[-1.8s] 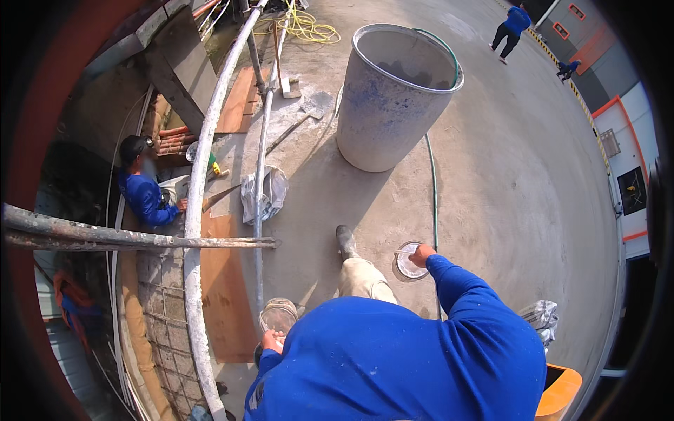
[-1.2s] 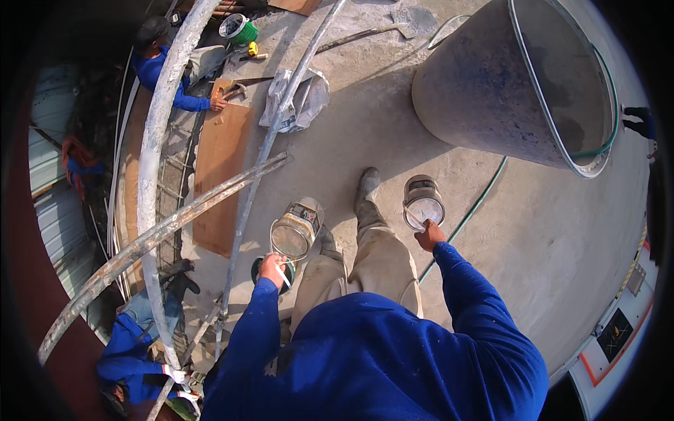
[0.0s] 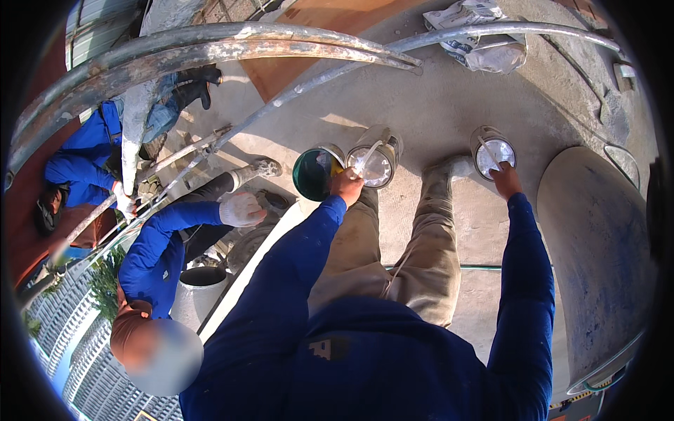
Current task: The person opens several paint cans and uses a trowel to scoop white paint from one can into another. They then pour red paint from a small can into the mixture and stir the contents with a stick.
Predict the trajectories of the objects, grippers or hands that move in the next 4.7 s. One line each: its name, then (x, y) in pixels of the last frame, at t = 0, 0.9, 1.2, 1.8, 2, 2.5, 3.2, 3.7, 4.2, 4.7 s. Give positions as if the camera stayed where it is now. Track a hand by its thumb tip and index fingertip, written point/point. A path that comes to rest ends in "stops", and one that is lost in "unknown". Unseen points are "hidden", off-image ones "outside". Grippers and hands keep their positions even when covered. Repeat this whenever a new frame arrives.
metal paint can: (374, 160) (407, 148) (426, 125) (438, 116) stops
metal paint can: (492, 154) (478, 127) stops
small green bucket: (317, 173) (362, 125) (382, 111) (394, 107) (395, 102) (393, 109) stops
yellow-handled paintbrush: (336, 167) (372, 132) (391, 116) (407, 108) (409, 108) (406, 113) (406, 115) (397, 109) (386, 161) (414, 317)
clear plastic brush sleeve: hidden hidden hidden hidden hidden hidden hidden hidden (404, 159) (434, 329)
blue and orange plastic packet: hidden (358, 137) (379, 123) hidden hidden hidden hidden hidden hidden hidden
left hand: (360, 178)/(358, 178) (396, 162)/(393, 160) (416, 144)/(413, 141) (430, 133)/(426, 126) (412, 132)/(410, 125) (390, 120)/(390, 116) (404, 124)/(399, 121) (394, 118)/(394, 116) (336, 178)/(354, 167) (363, 291)/(380, 287)
right hand: (491, 171)/(498, 167) (472, 151)/(480, 143) (469, 150)/(478, 142) (461, 167)/(471, 153) (456, 186)/(463, 174) (432, 253)/(439, 244) (434, 247)/(440, 240) (435, 248)/(441, 241) (428, 215)/(424, 211) (408, 350)/(417, 335)

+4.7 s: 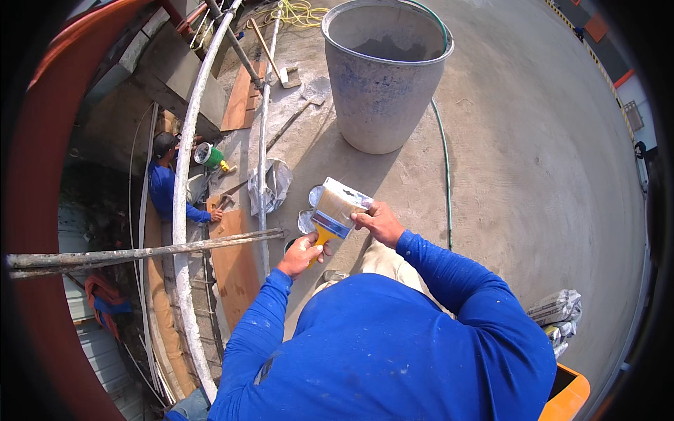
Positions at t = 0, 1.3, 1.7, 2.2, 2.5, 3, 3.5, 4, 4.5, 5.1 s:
yellow-handled paintbrush: (333, 216) (511, 140) (514, 100) (506, 76) (512, 77) (513, 76) (501, 70) (495, 69) (497, 70) (498, 78)
clear plastic brush sleeve: (343, 203) (518, 138) (522, 100) (511, 74) (519, 75) (520, 77) (507, 69) (502, 68) (502, 69) (504, 77)
left hand: (322, 248)/(330, 242) (494, 156)/(509, 141) (505, 102)/(502, 89) (503, 79)/(501, 77) (511, 76)/(511, 76) (511, 83)/(515, 77) (500, 76)/(501, 70) (494, 71)/(493, 68) (496, 75)/(498, 66) (496, 80)/(500, 69)
right hand: (352, 215)/(348, 213) (516, 146)/(507, 143) (521, 106)/(515, 104) (523, 75)/(526, 68) (528, 79)/(526, 74) (523, 80)/(528, 75) (514, 72)/(514, 72) (511, 70)/(510, 73) (506, 73)/(508, 75) (498, 80)/(494, 81)

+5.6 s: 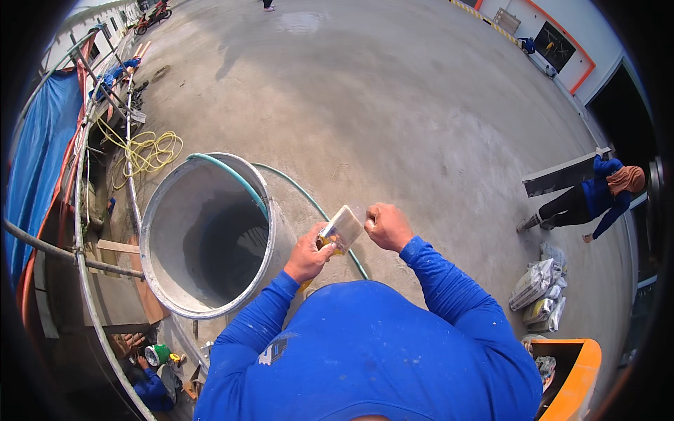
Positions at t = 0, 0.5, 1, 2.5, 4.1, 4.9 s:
yellow-handled paintbrush: (336, 234) (336, 253) (341, 258) (331, 244) (326, 318) (256, 412)
clear plastic brush sleeve: (347, 223) (355, 235) (359, 240) hidden (310, 323) outside
left hand: (334, 247)/(332, 232) (324, 259)/(328, 250) (331, 265)/(338, 257) (323, 268)/(329, 262) (326, 340)/(324, 341) outside
right hand: (370, 222)/(373, 222) (375, 222)/(376, 223) (372, 219)/(372, 228) (352, 251)/(349, 246) (314, 306)/(315, 301) (244, 400)/(241, 399)

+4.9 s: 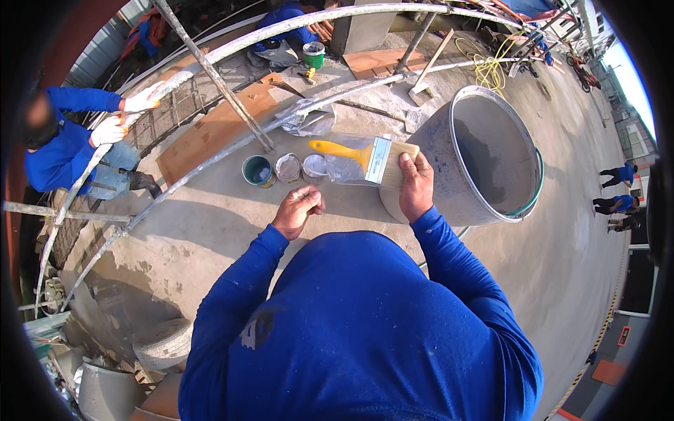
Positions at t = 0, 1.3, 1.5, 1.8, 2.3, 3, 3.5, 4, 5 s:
yellow-handled paintbrush: (371, 160) (424, 90) (412, 115) (369, 155) (299, 164) (312, 204) (355, 218) (316, 220) (319, 172)
left hand: (319, 194)/(320, 202) (360, 185)/(349, 178) (362, 176)/(349, 162) (367, 175)/(360, 167) (300, 185)/(301, 187) (247, 224)/(250, 219) (252, 228)/(248, 227) (243, 259)/(241, 260) (254, 181)/(252, 178)
right hand: (403, 155)/(395, 150) (442, 87)/(440, 87) (423, 110)/(424, 109) (382, 134)/(380, 135) (302, 168)/(298, 168) (314, 215)/(317, 214) (353, 232)/(352, 232) (314, 233)/(312, 236) (315, 180)/(317, 184)

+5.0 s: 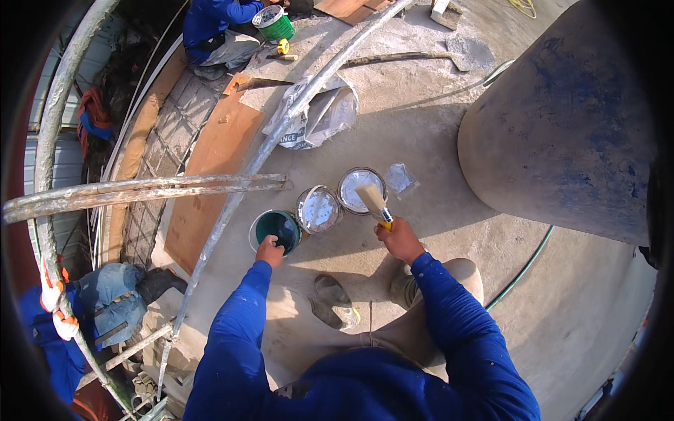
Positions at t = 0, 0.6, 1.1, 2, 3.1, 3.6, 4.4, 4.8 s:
yellow-handled paintbrush: (378, 209) (371, 207) (366, 204) (385, 178) (457, 162) (385, 181) (414, 168) (411, 173)
blue and orange plastic packet: (286, 232) (286, 232) (285, 235) (281, 241) (421, 166) (400, 184) (396, 175) (396, 167)
left hand: (283, 248)/(278, 241) (309, 236)/(305, 224) (305, 232)/(303, 225) (270, 240)/(268, 241) (280, 187)/(281, 182) (316, 216)/(316, 207) (210, 192)/(194, 190) (133, 165)/(118, 164)
right hand: (378, 230)/(384, 231) (371, 228)/(379, 227) (367, 224)/(375, 222) (373, 199)/(376, 198) (435, 169)/(438, 173) (379, 198)/(383, 197) (408, 187)/(411, 184) (408, 191)/(411, 186)

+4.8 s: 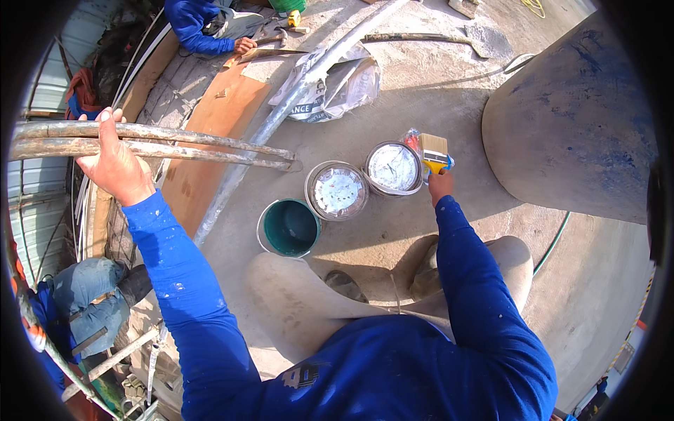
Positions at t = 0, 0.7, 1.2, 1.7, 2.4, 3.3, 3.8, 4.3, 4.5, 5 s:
small green bucket: (290, 227) (290, 227) (290, 227) (290, 227) (290, 227) (290, 227) (297, 226) (269, 200) (266, 197) (262, 200)
blue and orange plastic packet: (418, 148) (417, 154) (434, 166) stops
pointed steel trowel: (342, 79) (342, 79) (342, 79) (342, 79) (348, 75) (378, 75) (415, 38) (377, 132) (379, 192) (391, 235)
left hand: (105, 112)/(88, 115) (96, 136)/(83, 135) (112, 116)/(93, 115) (111, 116)/(91, 120) (94, 167)/(77, 165) (113, 128)/(88, 135) (272, 219)/(262, 206) (243, 199)/(241, 191) (243, 193)/(235, 184) (345, 183)/(338, 157)
right hand: (431, 176)/(433, 170) (429, 166)/(433, 161) (440, 133)/(443, 127) (399, 108)/(401, 103) (369, 76)/(367, 58) (425, 76)/(427, 68) (474, 128)/(477, 124) (395, 209)/(403, 199) (402, 237)/(405, 227) (411, 283)/(420, 277)

